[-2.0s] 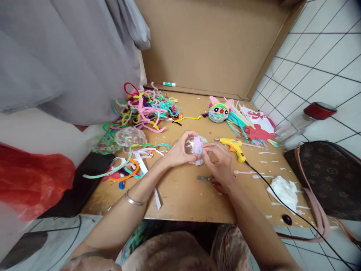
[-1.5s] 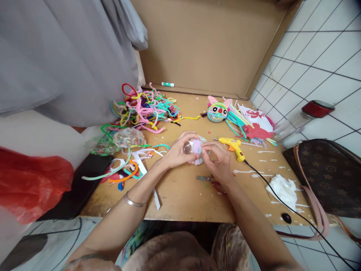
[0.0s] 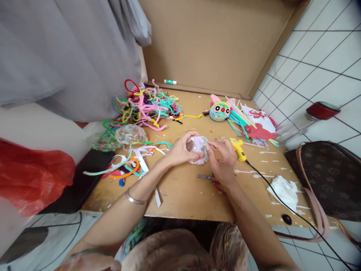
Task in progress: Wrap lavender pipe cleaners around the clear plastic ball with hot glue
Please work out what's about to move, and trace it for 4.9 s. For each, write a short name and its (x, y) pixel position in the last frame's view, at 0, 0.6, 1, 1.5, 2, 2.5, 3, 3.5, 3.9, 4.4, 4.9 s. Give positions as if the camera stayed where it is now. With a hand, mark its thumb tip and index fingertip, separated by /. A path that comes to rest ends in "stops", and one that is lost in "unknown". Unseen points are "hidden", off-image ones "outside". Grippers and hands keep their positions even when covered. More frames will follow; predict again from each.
yellow hot glue gun: (237, 147) (237, 147) (233, 142) (234, 143) (234, 133) (228, 135) stops
left hand: (202, 156)/(199, 138) (203, 158)/(202, 139) (202, 151)/(197, 136) stops
right hand: (209, 147)/(206, 144) (210, 149)/(206, 150) (227, 137)/(227, 133) (231, 147)/(238, 149) (230, 141)/(241, 136) (226, 142)/(236, 139) (225, 142)/(234, 140) stops

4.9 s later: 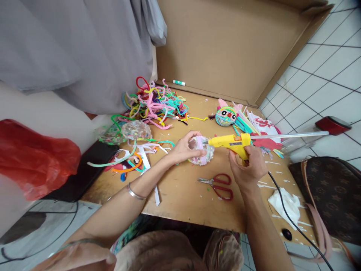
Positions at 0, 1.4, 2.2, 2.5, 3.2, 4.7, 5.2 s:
yellow hot glue gun: (233, 142) (232, 142) (233, 142) (234, 141) (235, 157) (237, 161) (237, 161)
red paper cutout: (267, 144) (267, 144) (267, 144) (267, 144) (267, 144) (277, 148) (257, 156)
right hand: (232, 150)/(240, 149) (231, 150)/(239, 148) (233, 151)/(241, 148) (231, 150)/(241, 147) (235, 162)/(244, 162) (288, 157)/(287, 156) unknown

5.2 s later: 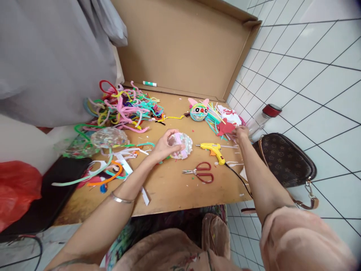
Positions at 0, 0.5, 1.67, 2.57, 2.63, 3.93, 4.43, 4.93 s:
clear plastic ball with lavender wrapping: (180, 145) (181, 145) (188, 152) (186, 150) stops
long lavender pipe cleaner: hidden hidden hidden hidden hidden hidden (255, 120) (259, 63)
left hand: (184, 146)/(179, 134) (184, 147)/(179, 134) (190, 155)/(185, 142) (189, 154)/(184, 141) stops

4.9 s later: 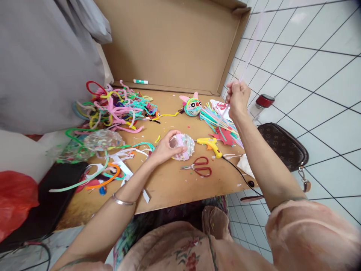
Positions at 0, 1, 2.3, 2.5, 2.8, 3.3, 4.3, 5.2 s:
clear plastic ball with lavender wrapping: (182, 147) (179, 144) (177, 144) (177, 144) (178, 143) (177, 144) (178, 141) (177, 140)
long lavender pipe cleaner: (249, 53) (232, 159) (209, 165) (210, 166) (209, 166) (208, 166) (211, 168) (208, 179)
left hand: (185, 149)/(181, 136) (182, 145)/(177, 134) (183, 147)/(179, 132) (183, 146)/(179, 132) (184, 146)/(181, 134) (183, 146)/(181, 135) (181, 142)/(178, 133) (177, 139)/(175, 133)
right hand: (237, 80)/(226, 87) (202, 126)/(199, 125) (182, 137)/(183, 135) (182, 137)/(183, 136) (183, 137)/(183, 136) (182, 138)/(182, 136) (189, 139)/(186, 137) (185, 147)/(180, 147)

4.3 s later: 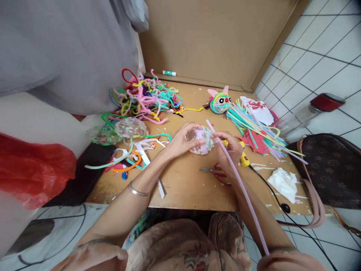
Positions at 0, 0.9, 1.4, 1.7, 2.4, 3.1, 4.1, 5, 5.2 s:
long lavender pipe cleaner: (240, 180) (235, 194) (236, 195) (226, 194) (226, 189) (228, 190) (230, 191) (225, 192) (224, 193)
left hand: (205, 142)/(202, 130) (201, 137)/(199, 130) (202, 138)/(200, 130) (202, 138)/(200, 130) (202, 140)/(201, 131) (202, 140)/(202, 132) (197, 129)/(202, 131) (199, 130)/(199, 134) (200, 130)/(199, 133)
right hand: (215, 139)/(213, 137) (210, 148)/(205, 148) (207, 151)/(203, 152) (208, 151)/(204, 150) (208, 151)/(202, 148) (208, 150)/(203, 150) (210, 151)/(203, 152) stops

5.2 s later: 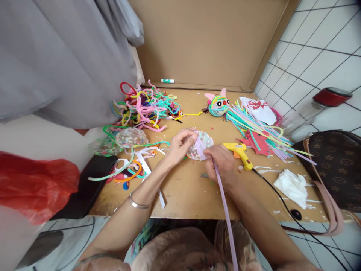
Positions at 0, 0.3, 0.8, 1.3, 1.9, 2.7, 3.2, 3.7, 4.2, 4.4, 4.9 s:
long lavender pipe cleaner: (225, 201) (218, 201) (214, 202) (209, 202) (205, 202) (207, 204) (212, 205) (214, 205) stops
right hand: (211, 158)/(204, 158) (211, 159)/(203, 157) (208, 160)/(199, 158) (207, 159)/(200, 157) (205, 160)/(199, 158) (204, 160)/(198, 159) (205, 160)/(198, 159) (204, 157)/(199, 154) stops

